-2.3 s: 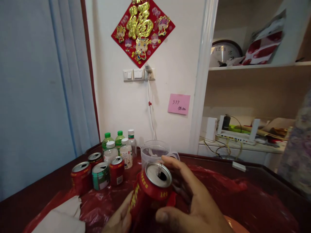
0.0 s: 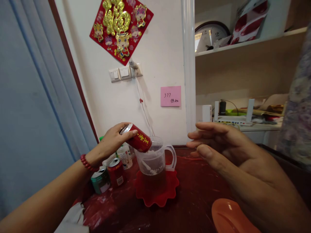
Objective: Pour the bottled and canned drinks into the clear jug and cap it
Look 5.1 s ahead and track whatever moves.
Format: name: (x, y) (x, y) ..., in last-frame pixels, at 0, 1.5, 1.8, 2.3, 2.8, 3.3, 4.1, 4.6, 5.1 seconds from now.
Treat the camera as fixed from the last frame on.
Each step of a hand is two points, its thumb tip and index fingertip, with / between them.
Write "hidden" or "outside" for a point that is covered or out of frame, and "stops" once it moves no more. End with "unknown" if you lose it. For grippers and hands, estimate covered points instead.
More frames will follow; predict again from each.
red drink can with yellow lettering: (138, 138) (139, 136) (140, 136) (141, 137) (140, 139) (125, 162) (94, 196) (95, 193) (94, 194)
left hand: (138, 129)/(135, 127) (141, 129)/(138, 125) (142, 130)/(138, 126) (143, 130)/(139, 125) (139, 134)/(135, 127) (129, 172)/(124, 152) (101, 203)/(94, 185) (99, 199)/(92, 181) unknown
right hand: (199, 143)/(197, 128) (197, 147)/(195, 130) (198, 145)/(196, 128) (199, 145)/(196, 129) (195, 146)/(192, 132) (191, 154)/(191, 135) unknown

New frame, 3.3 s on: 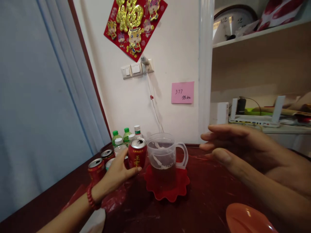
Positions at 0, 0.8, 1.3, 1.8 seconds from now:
red drink can with yellow lettering: (138, 155) (109, 183) (110, 180) (109, 181)
left hand: (141, 165)/(136, 146) (115, 190)/(108, 173) (113, 186)/(107, 170) unknown

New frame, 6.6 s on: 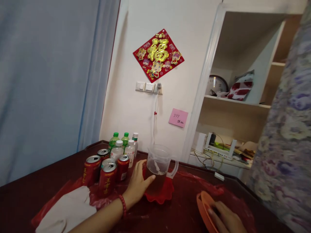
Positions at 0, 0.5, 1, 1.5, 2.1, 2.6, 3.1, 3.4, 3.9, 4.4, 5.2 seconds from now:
round orange jug lid: (209, 212) (191, 163) (165, 147) (163, 150) (162, 151) (164, 151) (164, 151) (164, 151) (164, 151) (164, 151) (158, 151)
left hand: (152, 175)/(147, 160) (160, 179)/(146, 154) (157, 179)/(146, 154) (158, 181)/(146, 156) (158, 181)/(146, 156) (143, 158)/(140, 151) (149, 138)/(153, 153) (153, 132)/(158, 153) (158, 128)/(160, 151) (157, 128)/(159, 149) (158, 174)/(152, 148)
right hand: (208, 209)/(206, 210) (185, 157)/(186, 158) (158, 144)/(160, 142) (154, 148)/(156, 146) (154, 150)/(156, 148) (166, 139)/(167, 142) (177, 140)/(176, 146) (177, 140)/(176, 146) (172, 139)/(172, 141) (170, 140)/(172, 143) (154, 149)/(157, 148)

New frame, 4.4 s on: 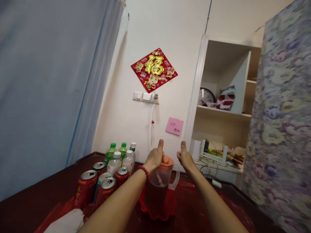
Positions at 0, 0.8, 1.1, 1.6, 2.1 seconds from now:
round orange jug lid: (166, 161) (159, 161) stops
left hand: (161, 138)/(163, 160) (163, 186)/(154, 159) (163, 186)/(156, 162) (163, 184)/(156, 162) (165, 188)/(155, 160)
right hand: (171, 149)/(173, 152) (156, 159)/(158, 158) (156, 159)/(158, 158) (156, 156)/(158, 155) unknown

